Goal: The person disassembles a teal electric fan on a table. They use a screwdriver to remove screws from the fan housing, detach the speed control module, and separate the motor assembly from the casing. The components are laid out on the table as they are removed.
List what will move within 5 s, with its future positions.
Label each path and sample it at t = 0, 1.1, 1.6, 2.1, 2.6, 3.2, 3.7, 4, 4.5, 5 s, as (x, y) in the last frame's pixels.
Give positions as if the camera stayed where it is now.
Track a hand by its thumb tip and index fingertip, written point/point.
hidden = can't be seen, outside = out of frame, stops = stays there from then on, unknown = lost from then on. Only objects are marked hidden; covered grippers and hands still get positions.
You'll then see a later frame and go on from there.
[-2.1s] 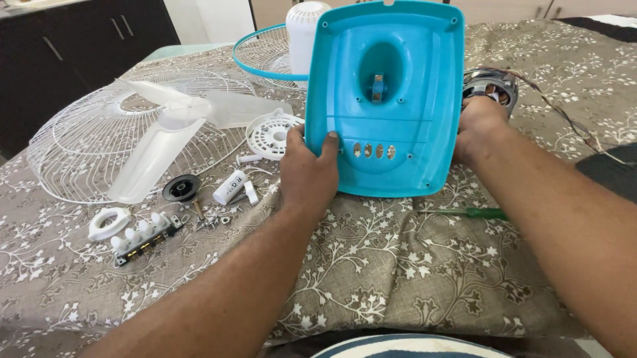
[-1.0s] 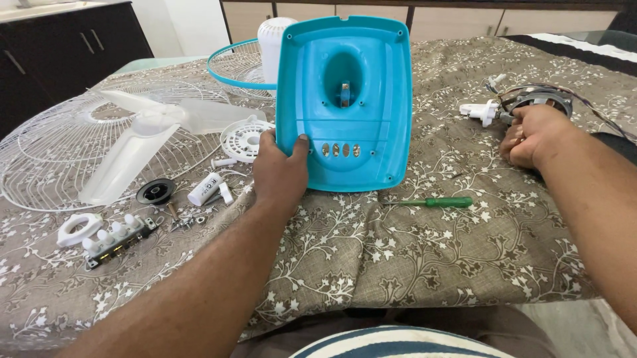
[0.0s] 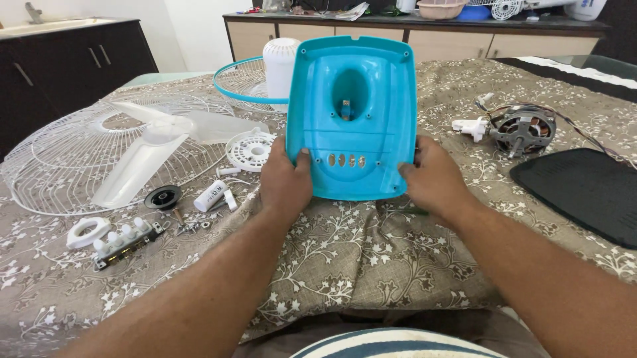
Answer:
teal fan base with stand: (350, 118) (427, 134) (396, 131) (334, 104) (383, 93) (404, 106) (411, 101) (428, 86) (431, 107) (425, 90)
left hand: (303, 148)/(294, 138) (341, 164)/(356, 100) (312, 115)/(319, 123) (279, 112)/(258, 87) (302, 127)/(293, 125) (332, 140)/(341, 147) (331, 150)/(324, 132) (318, 160)/(315, 110) (329, 176)/(315, 106) (282, 120)/(305, 138)
right hand: (396, 162)/(396, 141) (455, 73)/(456, 57) (432, 109)/(445, 56) (486, 91)/(414, 109) (433, 121)/(381, 129) (452, 115)/(423, 140) (499, 86)/(458, 109) (554, 64)/(475, 96) (508, 101)/(507, 86) (495, 130)/(498, 92)

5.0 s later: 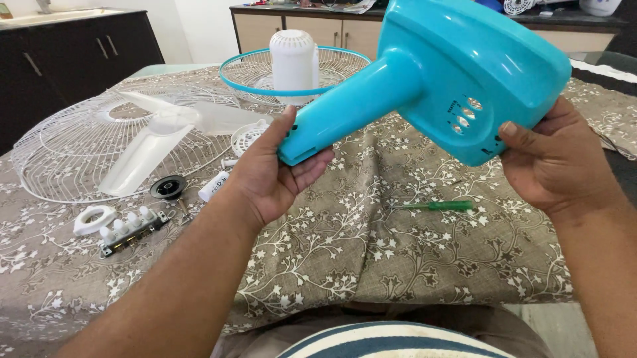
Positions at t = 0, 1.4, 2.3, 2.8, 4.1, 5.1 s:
teal fan base with stand: (433, 82) (470, 100) (431, 95) (417, 94) (435, 84) (443, 65)
left hand: (287, 110)/(310, 130) (307, 136)/(317, 148) (282, 147)/(294, 150) (290, 146)/(302, 149) (308, 122)/(313, 120) (289, 120)/(310, 126)
right hand: (504, 124)/(509, 84) (371, 104)/(367, 112) (352, 106)/(351, 114) (346, 110)/(343, 124) (440, 113)/(454, 111) (422, 92)/(433, 93)

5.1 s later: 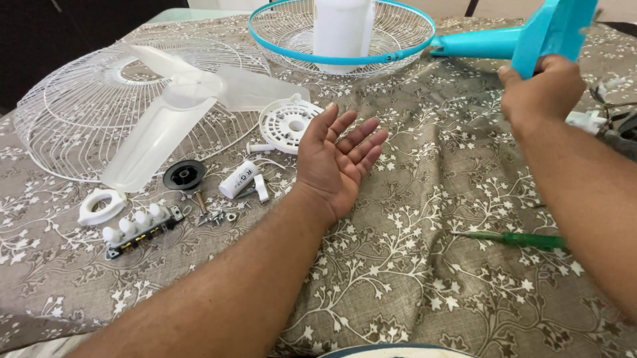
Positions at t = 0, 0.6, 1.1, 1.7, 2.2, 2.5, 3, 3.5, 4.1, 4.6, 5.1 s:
teal fan base with stand: (538, 38) (558, 34) (530, 56) stops
metal fan motor with wires: (625, 127) (625, 127) (625, 127) (612, 131) (594, 139) (605, 135) (602, 142) (602, 144) (617, 125) (520, 132) (405, 143)
left hand: (331, 107)/(355, 114) (423, 134)/(417, 130) (487, 203)/(469, 160) (568, 216)/(540, 163) (620, 147)/(588, 159) outside/(624, 168) (617, 155)/(618, 169) outside outside (552, 162)/(544, 185) (407, 175)/(396, 202)
right hand: (504, 75)/(518, 76) (524, 111)/(579, 68) (557, 156)/(591, 121) (630, 144)/outside outside outside outside outside outside (596, 115)/(617, 94) (440, 128)/(460, 104)

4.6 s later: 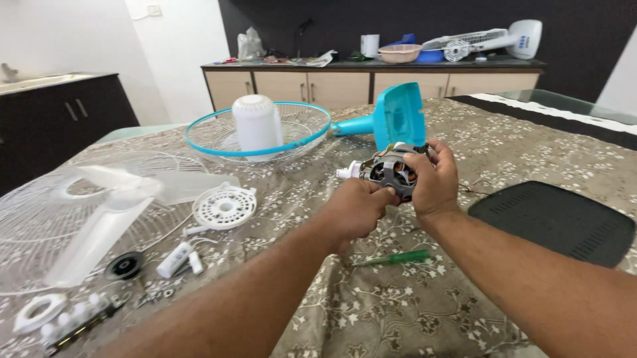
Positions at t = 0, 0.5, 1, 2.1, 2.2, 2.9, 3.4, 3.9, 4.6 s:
metal fan motor with wires: (394, 172) (294, 204) (273, 214) (285, 213) (283, 213) (301, 213) (295, 206) (304, 211) (294, 215)
left hand: (393, 192)/(397, 208) (297, 222)/(294, 245) (271, 237)/(264, 255) (254, 223)/(248, 220) (257, 220)/(250, 216) (277, 219)/(265, 194) (321, 216)/(289, 171) (317, 220)/(294, 184) (247, 209)/(232, 187)
right hand: (412, 156)/(427, 140) (317, 182)/(333, 162) (293, 197)/(308, 172) (355, 182)/(358, 178) (365, 179)/(368, 175) (456, 185)/(458, 178) (339, 196)/(327, 175) (394, 196)/(391, 190) (481, 173)/(479, 163)

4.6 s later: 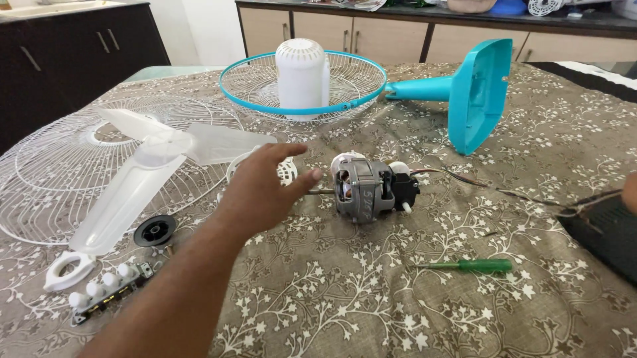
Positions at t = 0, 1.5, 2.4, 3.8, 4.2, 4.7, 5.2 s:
metal fan motor with wires: (368, 190) (358, 188) (367, 190) (375, 196) (368, 200) (368, 200) (394, 209)
green-handled screwdriver: (466, 266) (466, 266) (466, 266) (466, 266) (466, 266) (453, 266) (466, 250)
left hand: (319, 176)/(302, 150) (213, 242)/(212, 210) (254, 216)/(248, 189) (341, 201)/(327, 204) (319, 225)/(313, 222) (304, 256)/(296, 253) (411, 215)/(401, 172)
right hand: (592, 168)/(590, 155) (341, 217)/(361, 170) (410, 169)/(414, 158) (421, 208)/(413, 197) (430, 186)/(426, 189) (455, 277)/(463, 268) (462, 234)/(452, 242)

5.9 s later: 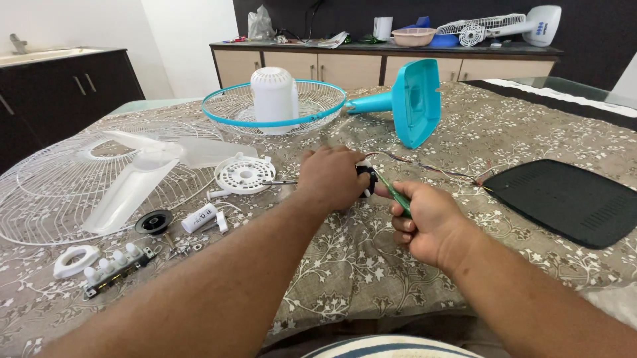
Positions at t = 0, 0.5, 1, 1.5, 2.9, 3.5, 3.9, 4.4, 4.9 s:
green-handled screwdriver: (394, 193) (392, 198) (387, 176) (395, 179) (391, 207) (382, 201) (382, 199) (382, 196) (390, 200)
left hand: (364, 178)/(360, 157) (366, 177)/(360, 158) (363, 188)/(368, 166) (360, 187)/(365, 171) (359, 189)/(366, 166) (362, 189)/(367, 165) unknown
right hand: (401, 187)/(380, 190) (396, 189)/(376, 195) (388, 174)/(392, 186) (389, 181)/(384, 176) (398, 202)/(379, 203) (389, 194)/(366, 193) (390, 195)/(366, 191) (394, 193)/(375, 194) (390, 189)/(386, 194)

